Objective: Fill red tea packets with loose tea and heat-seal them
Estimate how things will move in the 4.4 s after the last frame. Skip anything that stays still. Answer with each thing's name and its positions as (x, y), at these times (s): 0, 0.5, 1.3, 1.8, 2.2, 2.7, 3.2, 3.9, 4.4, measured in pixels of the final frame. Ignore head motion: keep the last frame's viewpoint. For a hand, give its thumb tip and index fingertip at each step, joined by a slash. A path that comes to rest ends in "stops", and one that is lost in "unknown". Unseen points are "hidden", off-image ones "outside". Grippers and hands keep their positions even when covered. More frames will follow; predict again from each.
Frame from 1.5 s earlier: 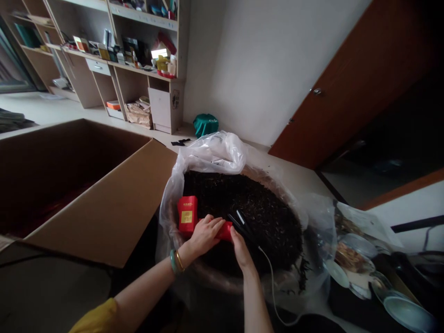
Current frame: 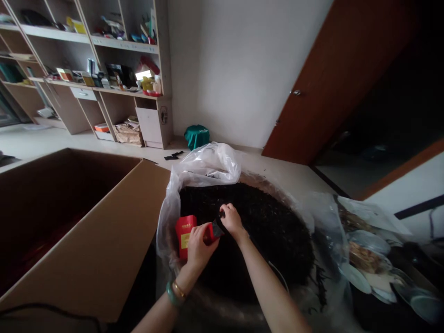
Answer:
red tea packet with gold label: (211, 232) (210, 233) (212, 234) (215, 236) (214, 234) (214, 237) (216, 240) (218, 235) (218, 236)
handful of dark loose tea leaves: (222, 215) (216, 215) (225, 225) (223, 230) (221, 227) hidden hidden hidden hidden
left hand: (214, 236)/(211, 224) (215, 236)/(211, 224) (216, 238)/(213, 228) (218, 241)/(217, 228) (219, 241)/(214, 223) (216, 244)/(216, 224) (220, 246)/(218, 228) (218, 244)/(217, 227) (217, 240)/(216, 229)
right hand: (224, 215)/(218, 208) (218, 220)/(213, 211) (223, 231)/(219, 218) (226, 233)/(218, 228) (225, 233)/(218, 221) (221, 244)/(217, 235) (222, 244)/(218, 242) (226, 235)/(223, 237) (230, 222)/(224, 221)

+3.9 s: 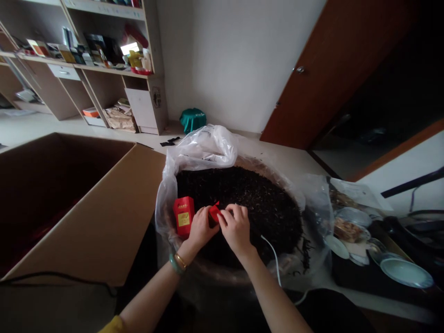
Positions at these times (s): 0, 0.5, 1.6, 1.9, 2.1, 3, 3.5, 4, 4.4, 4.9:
right hand: (221, 212)/(218, 215) (225, 202)/(220, 201) (219, 208)/(210, 198) (218, 204)/(212, 202) (227, 205)/(221, 203) (223, 211)/(226, 216) (218, 222)/(216, 224) (218, 224)/(216, 218) (219, 224)/(219, 226) (237, 221)/(235, 223)

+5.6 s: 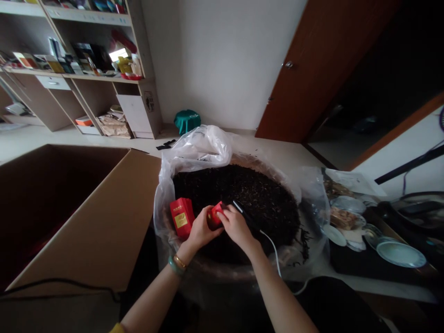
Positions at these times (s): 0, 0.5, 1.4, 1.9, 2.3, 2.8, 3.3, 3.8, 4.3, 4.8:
red tea packet with gold label: (216, 215) (226, 220) (223, 217) (221, 220) (218, 225) (217, 223) (217, 222) (216, 228) stops
black handheld heat sealer with white cord: (245, 216) (245, 216) (245, 216) (245, 216) (245, 216) (239, 211) (241, 200) (225, 211) stops
left hand: (219, 227)/(213, 208) (225, 231)/(217, 226) (225, 214)/(223, 208) (224, 210)/(222, 208) (227, 214)/(224, 213) (228, 218)/(227, 215) (228, 218)/(227, 215) (227, 222)/(226, 219) (229, 224)/(227, 222) (230, 227)/(228, 223)
right hand: (219, 212)/(217, 217) (236, 203)/(243, 217) (228, 211)/(232, 202) (227, 208)/(227, 210) (225, 211)/(224, 214) (238, 216)/(238, 204) (239, 212)/(240, 200) (223, 218)/(224, 201) (226, 220)/(224, 209) (229, 216)/(226, 207)

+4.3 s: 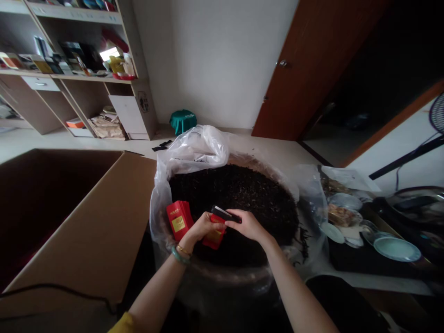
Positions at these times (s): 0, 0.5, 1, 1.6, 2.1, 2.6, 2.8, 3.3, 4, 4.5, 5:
red tea packet with gold label: (215, 231) (216, 231) (216, 230) (216, 230) (214, 228) (218, 232) (223, 218) (251, 201) hidden hidden hidden
red tea packet with gold label: hidden hidden hidden hidden hidden hidden hidden (178, 223) (178, 223) (184, 223) (196, 221)
black handheld heat sealer with white cord: (225, 215) (227, 212) (227, 213) (229, 212) (241, 206) (248, 235) stops
left hand: (228, 227)/(226, 225) (229, 230)/(227, 226) (230, 230)/(227, 226) (230, 232)/(227, 228) (223, 212)/(220, 214) (218, 206)/(217, 220) (225, 213)/(223, 223) (218, 208)/(221, 211) (183, 206)/(185, 196) (174, 214)/(175, 208) (196, 211)/(198, 196)
right hand: (225, 222)/(223, 211) (227, 218)/(225, 209) (228, 221)/(226, 209) (227, 218)/(224, 210) (239, 211)/(242, 202) (223, 210)/(223, 214) (234, 206)/(232, 208) (259, 204)/(254, 204) (203, 207)/(201, 205) (198, 221)/(195, 219) (205, 212)/(198, 203)

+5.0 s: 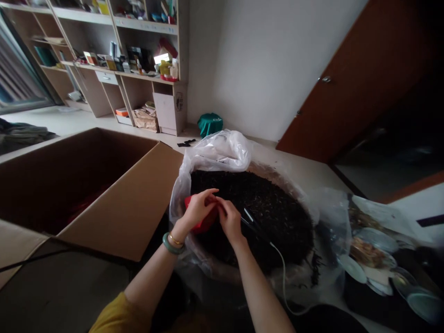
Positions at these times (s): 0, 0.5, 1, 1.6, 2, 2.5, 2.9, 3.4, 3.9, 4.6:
red tea packet with gold label: (209, 214) (228, 218) (226, 219) (226, 221) (232, 218) (230, 216) (232, 223) (231, 224) (232, 219) (218, 205)
left hand: (212, 204)/(217, 191) (228, 213)/(230, 214) (227, 214)/(230, 214) (227, 215)/(230, 215) (229, 220)/(232, 221) (226, 206)/(228, 208) (227, 209)/(231, 210) (226, 211)/(226, 204) (228, 225)/(236, 210) (220, 209)/(220, 197)
right hand: (221, 206)/(216, 197) (238, 213)/(238, 201) (238, 213)/(237, 204) (241, 213)/(239, 209) (236, 216)/(234, 219) (238, 221)/(236, 216) (241, 218)/(234, 216) (240, 219)/(231, 218) (240, 207)/(226, 213) (228, 210)/(231, 188)

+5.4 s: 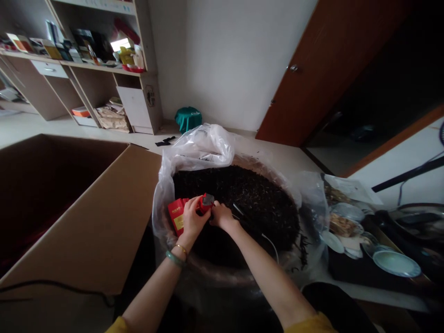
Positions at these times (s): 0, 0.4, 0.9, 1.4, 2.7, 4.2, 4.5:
red tea packet with gold label: (204, 203) (205, 203) (206, 207) (210, 208) (211, 209) (219, 212) (217, 216)
left hand: (207, 208)/(204, 196) (208, 208)/(203, 197) (210, 212)/(206, 199) (213, 214)/(210, 201) (213, 215)/(210, 203) (223, 223)/(217, 215) (225, 225)/(221, 214)
right hand: (211, 223)/(207, 209) (221, 203)/(217, 195) (219, 204)/(211, 198) (224, 206)/(217, 204) (218, 205)/(213, 205) (227, 205)/(228, 212) (225, 205)/(229, 214)

